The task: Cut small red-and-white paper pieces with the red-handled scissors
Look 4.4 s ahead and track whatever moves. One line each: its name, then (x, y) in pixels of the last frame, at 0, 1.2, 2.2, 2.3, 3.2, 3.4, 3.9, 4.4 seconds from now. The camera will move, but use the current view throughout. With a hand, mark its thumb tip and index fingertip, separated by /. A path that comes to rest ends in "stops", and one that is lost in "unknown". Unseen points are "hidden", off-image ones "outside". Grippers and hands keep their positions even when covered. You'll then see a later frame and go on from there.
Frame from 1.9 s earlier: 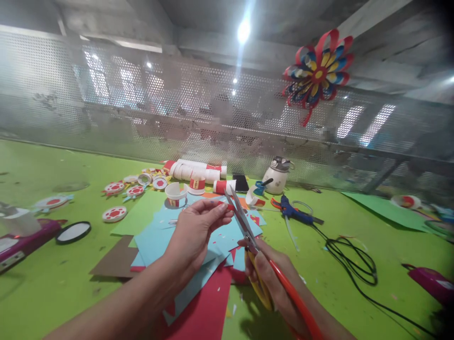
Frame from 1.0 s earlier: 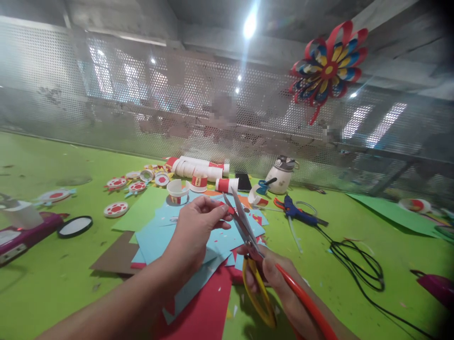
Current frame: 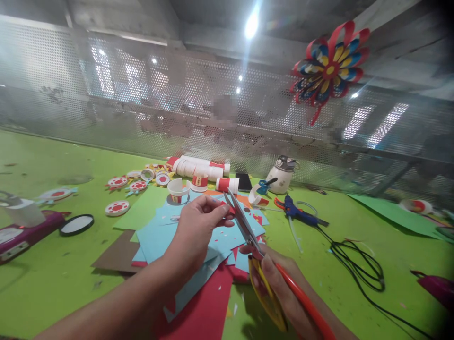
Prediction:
large scissors with red and yellow handles: (258, 253) (258, 246) (278, 233) (278, 231) (286, 233) (292, 234) (283, 238) (262, 249)
small red-and-white paper piece: (231, 211) (229, 209) (245, 237) (246, 237) (265, 253) (264, 247) (248, 230) (230, 201)
left hand: (232, 205)/(224, 209) (231, 203)/(222, 207) (251, 228)/(248, 226) (250, 227)/(248, 224) (260, 253)/(270, 260) (264, 248)/(260, 239) (254, 231)/(251, 242) (234, 200)/(234, 210)
right hand: (259, 253)/(241, 255) (262, 247)/(242, 251) (264, 244)/(259, 230) (265, 243)/(261, 227) (268, 244)/(264, 229) (273, 242)/(270, 228) (266, 245)/(262, 228) (264, 255)/(243, 252)

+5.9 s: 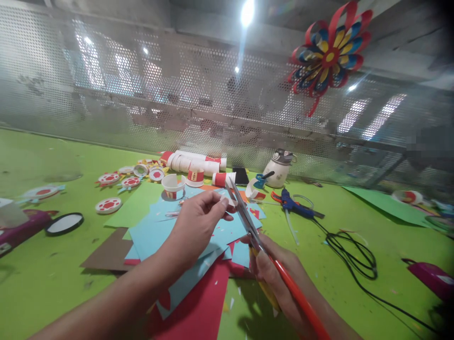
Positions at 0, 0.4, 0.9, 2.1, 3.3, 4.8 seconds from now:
large scissors with red and yellow handles: (259, 246) (258, 245) (258, 245) (255, 243) (254, 251) (253, 254)
small red-and-white paper piece: (228, 201) (229, 201) (229, 201) (226, 195) (224, 194) (215, 192)
left hand: (233, 199)/(235, 209) (233, 199)/(235, 209) (233, 199)/(235, 209) (226, 193)/(230, 200) (225, 192)/(229, 204) (220, 192)/(217, 199)
right hand: (256, 249)/(247, 261) (256, 251)/(248, 262) (258, 249)/(242, 252) (256, 247)/(237, 245) (251, 256)/(235, 251) (249, 260)/(236, 261)

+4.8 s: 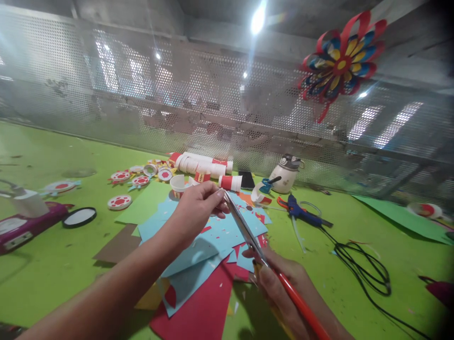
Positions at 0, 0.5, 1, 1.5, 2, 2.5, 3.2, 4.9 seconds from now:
left hand: (228, 194)/(226, 201) (228, 193)/(225, 201) (230, 190)/(226, 200) (231, 192)/(227, 197) (227, 192)/(220, 197) (227, 191)/(221, 197) (224, 192)/(217, 196) (224, 192)/(218, 199)

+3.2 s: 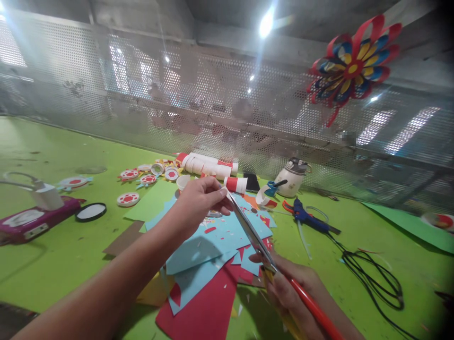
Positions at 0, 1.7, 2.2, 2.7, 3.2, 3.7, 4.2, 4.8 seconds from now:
left hand: (232, 193)/(225, 196) (231, 193)/(226, 200) (231, 192)/(227, 201) (229, 189)/(224, 196) (228, 184)/(226, 192) (227, 183)/(225, 191) (229, 183)/(225, 192) (231, 188)/(231, 195)
right hand: (269, 270)/(249, 263) (266, 270)/(248, 273) (266, 267)/(249, 272) (264, 272)/(249, 275) (265, 269)/(250, 264) (266, 272)/(248, 267) (268, 270)/(249, 264) (266, 274)/(247, 260)

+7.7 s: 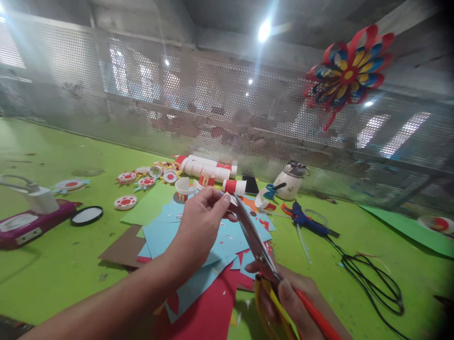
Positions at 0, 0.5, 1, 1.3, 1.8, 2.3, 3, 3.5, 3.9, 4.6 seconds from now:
left hand: (234, 196)/(233, 203) (234, 195)/(231, 204) (233, 193)/(231, 202) (231, 190)/(228, 200) (234, 193)/(225, 202) stops
right hand: (276, 275)/(248, 278) (270, 272)/(248, 277) (273, 277)/(247, 271) (278, 277)/(250, 274) (273, 280)/(250, 271) (268, 282)/(248, 277) (266, 286)/(248, 275) (264, 284)/(249, 274) stops

